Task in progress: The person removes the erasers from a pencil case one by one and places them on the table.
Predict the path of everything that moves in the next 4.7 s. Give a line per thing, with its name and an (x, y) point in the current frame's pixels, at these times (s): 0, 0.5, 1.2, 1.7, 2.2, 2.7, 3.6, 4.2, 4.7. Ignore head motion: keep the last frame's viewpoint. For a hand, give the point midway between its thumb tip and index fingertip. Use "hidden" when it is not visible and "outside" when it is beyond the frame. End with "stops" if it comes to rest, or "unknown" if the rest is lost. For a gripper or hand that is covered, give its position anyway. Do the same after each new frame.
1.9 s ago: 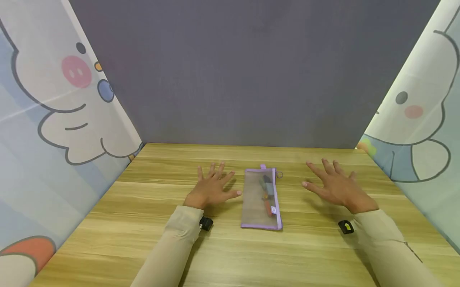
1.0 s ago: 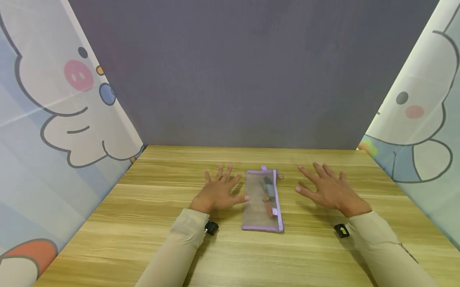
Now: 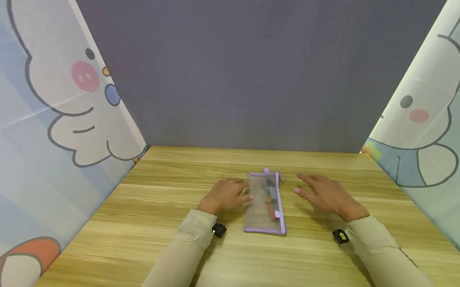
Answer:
left hand: (252, 194) (261, 195) (269, 195) (275, 189) stops
right hand: (300, 185) (301, 187) (299, 190) (296, 187) (290, 183) (289, 181) (285, 181) stops

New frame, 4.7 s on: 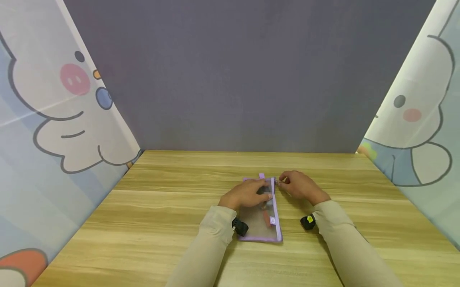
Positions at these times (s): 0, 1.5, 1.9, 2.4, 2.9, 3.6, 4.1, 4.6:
right hand: (281, 185) (280, 187) (278, 189) (278, 190) stops

